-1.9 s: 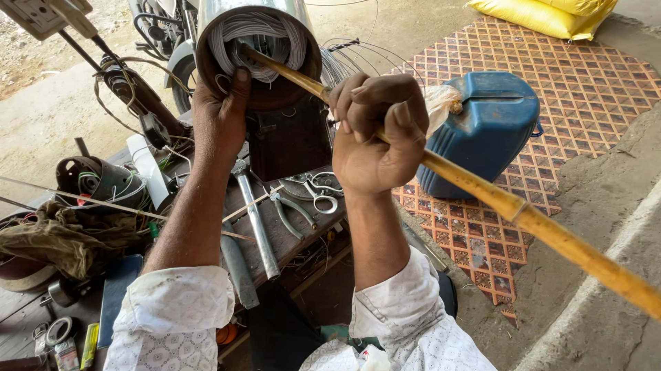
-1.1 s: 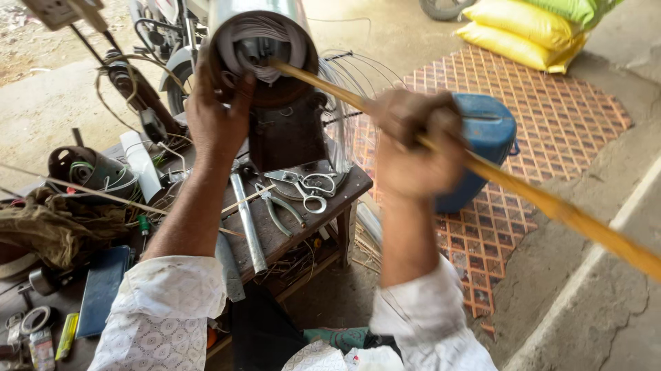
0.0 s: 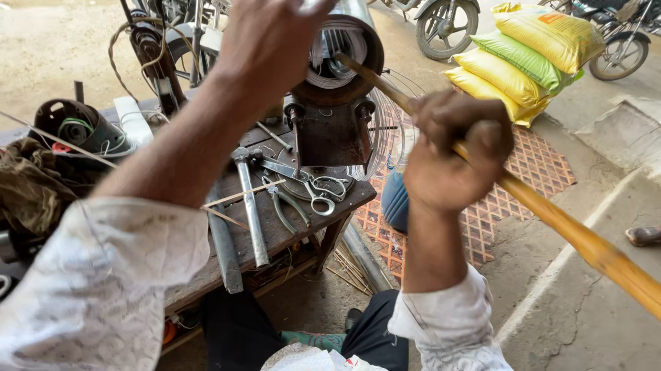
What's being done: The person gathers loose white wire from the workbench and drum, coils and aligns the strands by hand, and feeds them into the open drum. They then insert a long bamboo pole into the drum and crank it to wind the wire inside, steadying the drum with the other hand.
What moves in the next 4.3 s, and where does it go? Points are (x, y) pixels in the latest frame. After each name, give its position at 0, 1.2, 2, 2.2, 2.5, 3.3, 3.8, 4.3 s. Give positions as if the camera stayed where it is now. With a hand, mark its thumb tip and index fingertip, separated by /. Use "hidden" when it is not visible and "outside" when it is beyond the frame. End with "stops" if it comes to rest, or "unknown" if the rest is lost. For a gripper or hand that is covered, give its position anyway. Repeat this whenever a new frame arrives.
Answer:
long bamboo pole: (506, 181) (495, 143) (472, 213) (496, 234) (461, 199) (503, 164) (445, 204) (467, 170)
shiny metal drum with white wire windings: hidden (322, 57) (329, 42) (326, 46) (323, 39) (321, 36) (326, 34) (322, 30)
right hand: (488, 135)/(446, 129) (388, 34)/(367, 26) (407, 118)/(402, 98) (460, 155)/(473, 119) (390, 77)/(385, 63) (415, 52)/(364, 51) (426, 120)/(387, 107) (412, 47)/(367, 43)

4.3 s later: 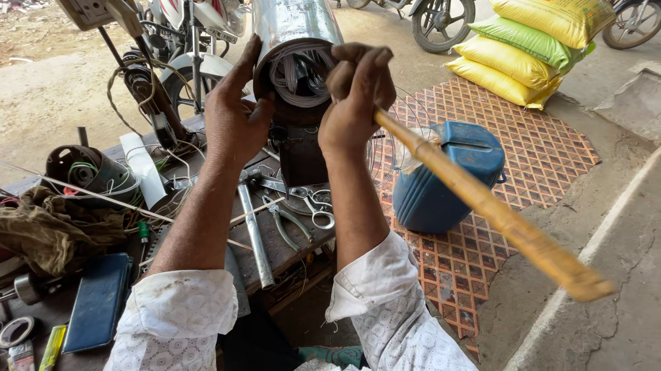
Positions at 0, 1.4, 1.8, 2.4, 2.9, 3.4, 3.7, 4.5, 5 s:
long bamboo pole: (454, 175) (442, 209) (427, 220) (421, 207) (423, 198) (451, 201) (482, 156) (441, 202) (466, 191)
shiny metal drum with white wire windings: (295, 49) (305, 39) (304, 39) (303, 41) (301, 42) (300, 43) (299, 38) (305, 42) (301, 36)
left hand: (263, 99)/(252, 35) (284, 89)/(285, 23) (281, 87)/(272, 26) (281, 89)/(275, 24) (283, 91)/(277, 27) (288, 90)/(277, 28) (294, 94)/(278, 26) (291, 88)/(296, 21) (286, 83)/(297, 17)
right hand: (379, 58)/(336, 59) (387, 178)/(361, 167) (395, 180)/(365, 168) (368, 101)/(350, 98) (366, 91)/(341, 93) (347, 67)/(319, 87) (366, 65)/(337, 93) (367, 96)/(343, 97) (337, 55)/(315, 80)

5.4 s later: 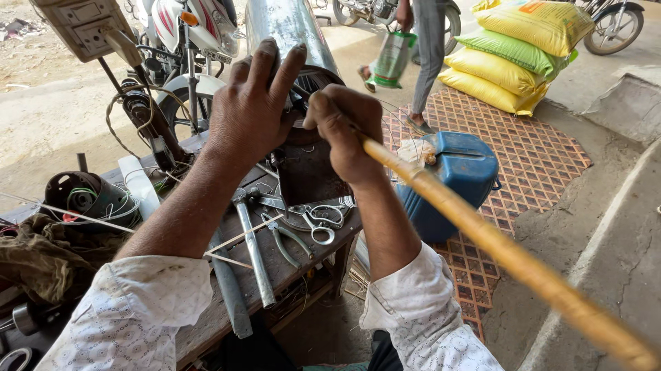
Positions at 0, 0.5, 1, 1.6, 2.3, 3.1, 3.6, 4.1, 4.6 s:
long bamboo pole: (460, 211) (443, 244) (426, 202) (440, 244) (397, 212) (381, 191) (448, 205) (477, 228) (495, 224)
shiny metal drum with white wire windings: (292, 52) (295, 55) (295, 52) (295, 60) (295, 60) (295, 60) (295, 60) (295, 60) (305, 65)
left hand: (292, 108)/(299, 45) (293, 121)/(296, 49) (283, 119)/(292, 49) (333, 143)/(327, 74) (386, 155)/(382, 134) (380, 173)/(355, 162) (425, 141)/(382, 156) (434, 194)/(425, 170) (304, 187)/(315, 148)
right hand: (317, 95)/(313, 125) (392, 195)/(369, 182) (334, 90)/(320, 92) (371, 167)/(353, 160) (460, 298)/(439, 267) (422, 223)/(379, 204) (475, 194)/(420, 198) (653, 335)/(545, 284) (620, 332)/(641, 314)

